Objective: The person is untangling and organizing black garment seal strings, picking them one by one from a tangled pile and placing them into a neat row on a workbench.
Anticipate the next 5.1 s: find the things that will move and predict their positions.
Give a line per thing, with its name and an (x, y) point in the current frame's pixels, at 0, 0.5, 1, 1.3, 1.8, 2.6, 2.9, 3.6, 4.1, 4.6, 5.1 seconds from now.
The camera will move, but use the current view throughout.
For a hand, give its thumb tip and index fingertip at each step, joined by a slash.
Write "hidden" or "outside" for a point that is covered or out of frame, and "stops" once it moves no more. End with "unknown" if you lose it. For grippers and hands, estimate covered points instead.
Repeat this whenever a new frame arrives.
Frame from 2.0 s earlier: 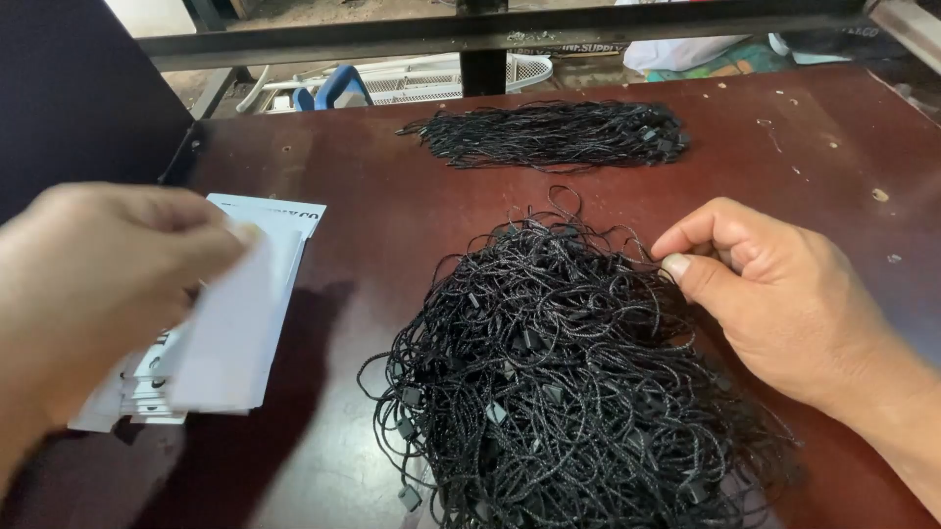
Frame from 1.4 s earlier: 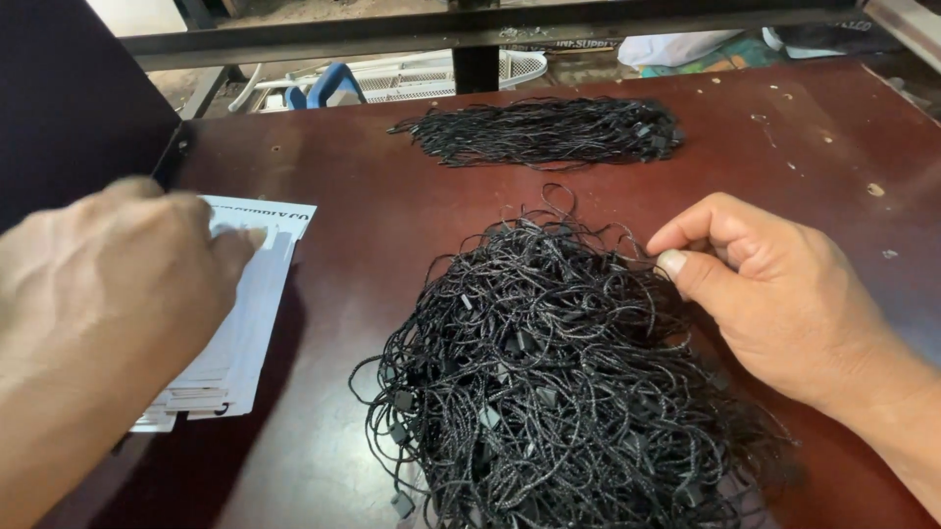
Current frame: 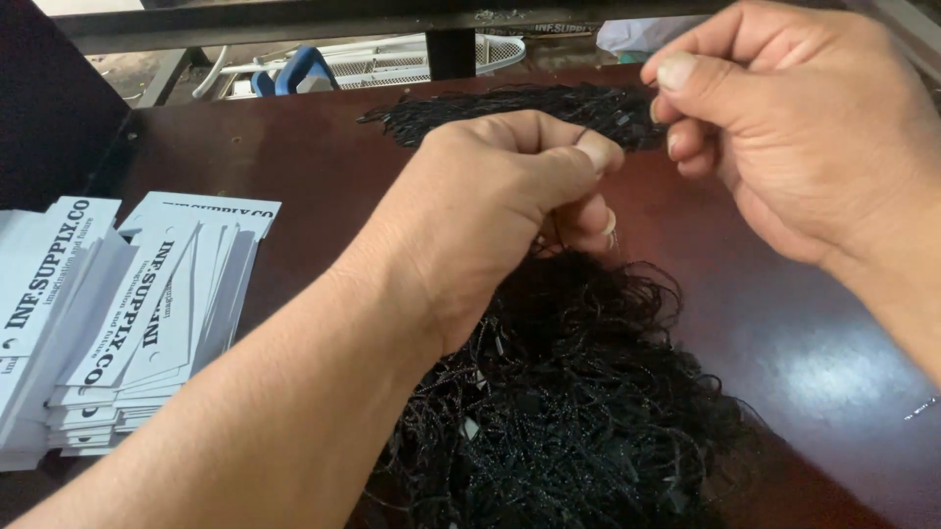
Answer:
black seal string: (625, 144) (560, 146) (525, 157) (528, 154) (527, 152) (524, 155) (524, 155) (524, 155) (524, 155) hidden hidden
left hand: (612, 146)/(595, 173) (434, 139)/(443, 162) (398, 161)/(404, 166) (414, 148)/(404, 155) (416, 144)/(406, 150) (390, 146)/(394, 143) (390, 148)/(397, 147) (389, 156)/(402, 161) (444, 189)/(458, 200) (518, 175)/(515, 174) (509, 162)/(499, 177)
right hand: (654, 67)/(662, 78) (690, 133)/(686, 136) (650, 146)/(641, 158) (635, 137)/(648, 149) (634, 131)/(640, 140) (632, 250)/(638, 267) (636, 258)/(635, 271) (633, 253)/(644, 266) (649, 254)/(625, 258) (656, 201)/(628, 184) (672, 181)/(652, 172)

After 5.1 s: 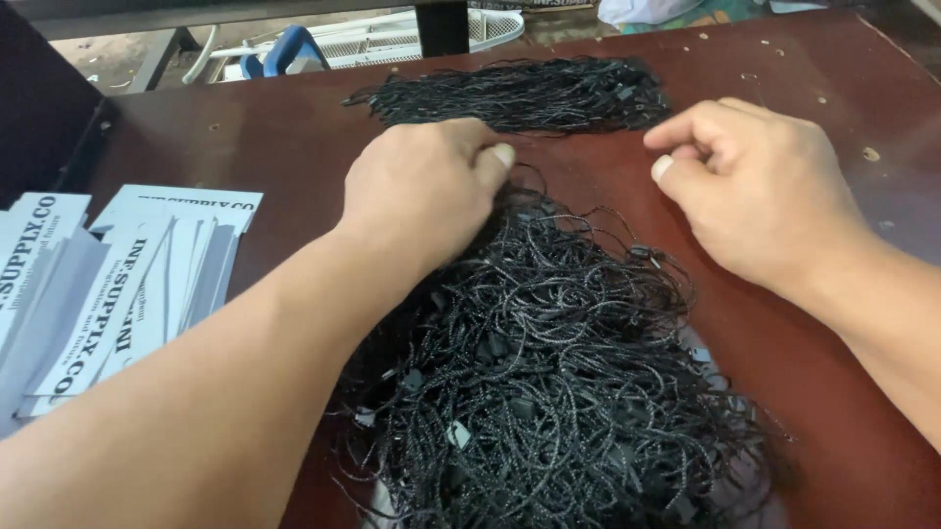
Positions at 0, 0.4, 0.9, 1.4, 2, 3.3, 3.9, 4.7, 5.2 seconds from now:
black seal string: hidden (606, 241) (611, 242) (631, 240) (637, 234) (697, 187) (611, 138) (527, 145) (528, 133)
left hand: (501, 146)/(492, 162) (488, 172)/(489, 175) (479, 179)/(482, 177) (490, 167)/(497, 159) (613, 235)/(619, 266) (675, 258)/(642, 277) (492, 147)/(463, 198) (397, 153)/(400, 162) (413, 132)/(405, 141)
right hand: (677, 164)/(655, 154) (634, 246)/(639, 264) (633, 240)/(669, 258) (651, 202)/(659, 201) (655, 175)/(626, 198) (743, 73)/(738, 63) (748, 111)/(746, 102) (655, 140)/(655, 144) (650, 124)/(654, 124)

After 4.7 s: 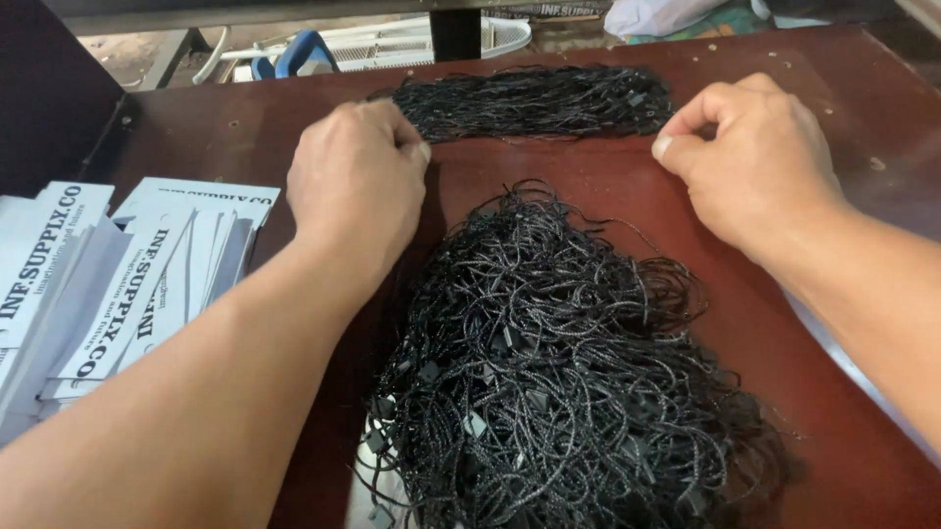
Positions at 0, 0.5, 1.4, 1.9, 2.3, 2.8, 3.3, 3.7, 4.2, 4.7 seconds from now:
black seal string: hidden hidden hidden (628, 239) (639, 229) (701, 133) (605, 127) (560, 151) (531, 167) (522, 140)
left hand: (413, 151)/(415, 160) (428, 131)/(420, 139) (423, 178)/(409, 164) (480, 204)/(467, 184) (558, 188)/(561, 183) (685, 170)/(650, 231) (471, 156)/(481, 182) (406, 175)/(417, 204) (405, 155)/(410, 173) (390, 133)/(403, 142)
right hand: (666, 144)/(666, 148) (661, 129)/(665, 128) (623, 239)/(598, 215) (660, 234)/(636, 227) (673, 201)/(667, 201) (717, 44)/(715, 70) (753, 83)/(757, 86) (714, 132)/(719, 120) (656, 164)/(642, 171) (641, 130)/(643, 134)

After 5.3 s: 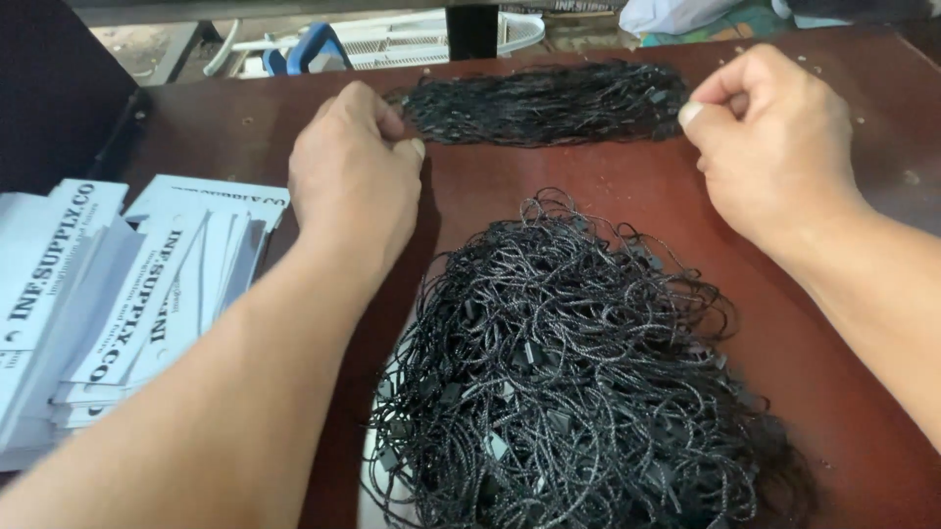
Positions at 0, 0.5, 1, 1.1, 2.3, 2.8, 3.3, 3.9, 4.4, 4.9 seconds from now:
black seal string: hidden hidden hidden hidden (644, 251) (653, 227) (727, 93) (586, 152) (558, 145) (556, 137)
left hand: (401, 146)/(392, 141) (422, 172)/(416, 187) (424, 172)/(421, 191) (424, 171)/(421, 192) (429, 175)/(430, 198) (451, 160)/(467, 162) (700, 126)/(683, 160) (440, 175)/(451, 196) (428, 135)/(429, 147) (437, 125)/(429, 132)
right hand: (699, 111)/(699, 115) (680, 275)/(669, 280) (677, 260)/(676, 263) (677, 257)/(692, 269) (686, 282)/(648, 258) (712, 231)/(702, 215) (784, 5)/(764, 36) (722, 140)/(727, 125) (678, 142)/(681, 135) (677, 123)/(678, 120)

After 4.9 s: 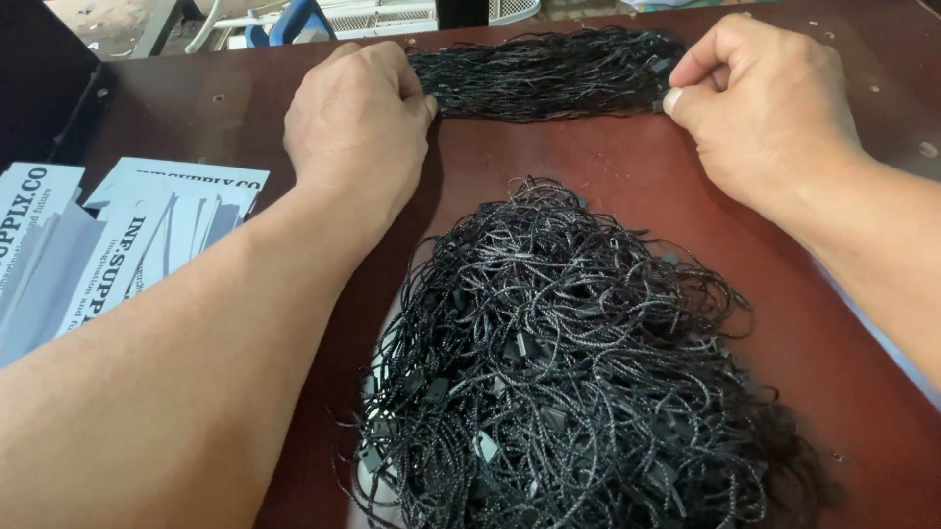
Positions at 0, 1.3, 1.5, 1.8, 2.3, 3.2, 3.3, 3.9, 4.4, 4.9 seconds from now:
black seal string: hidden (636, 219) (642, 219) (654, 213) (649, 212) (577, 107) (563, 96) (552, 70) (546, 73) (591, 87)
left hand: (422, 101)/(414, 109) (402, 130)/(410, 137) (402, 131)/(413, 140) (408, 130)/(417, 141) (593, 106)/(597, 81) (421, 113)/(446, 144) (411, 109)/(430, 130) (406, 86)/(408, 98) (410, 88)/(414, 101) (382, 101)/(362, 87)
right hand: (679, 95)/(680, 93) (674, 201)/(674, 214) (683, 214)/(674, 205) (706, 187)/(668, 176) (683, 164)/(690, 160) (727, 95)/(724, 92) (708, 78)/(706, 79) (693, 40)/(685, 39) (676, 57)/(671, 52) (757, 63)/(764, 32)

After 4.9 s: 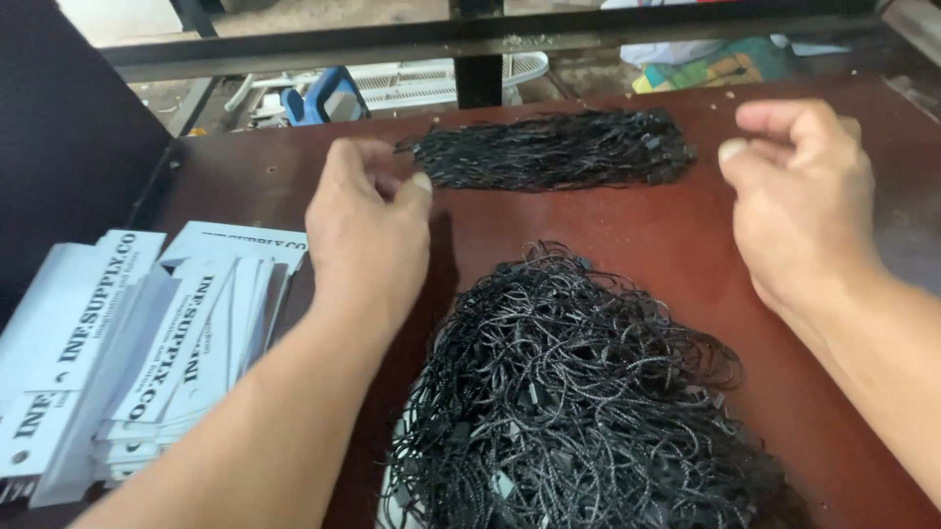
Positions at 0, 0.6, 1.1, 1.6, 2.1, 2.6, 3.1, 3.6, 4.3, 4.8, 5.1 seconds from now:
black seal string: (562, 154) (562, 154) (562, 154) (562, 154) (599, 178) (652, 181) (647, 164) (594, 129) (569, 143) (568, 152) (565, 150)
left hand: (412, 180)/(395, 166) (430, 239)/(423, 227) (430, 244)/(429, 235) (436, 242)/(440, 241) (444, 247)/(448, 249) (624, 231)/(648, 138) (653, 190)/(661, 158) (488, 132)/(493, 156) (450, 161)/(453, 169) (455, 165)/(456, 174) (440, 160)/(438, 154)
right hand: (736, 146)/(741, 120) (765, 239)/(741, 219) (719, 261)/(687, 235) (704, 256)/(687, 221) (708, 219)/(708, 227) (699, 195)/(704, 219) (666, 143)/(630, 143) (717, 137)/(690, 128) (695, 125)/(675, 119) (691, 137)/(669, 131) (722, 131)/(697, 119)

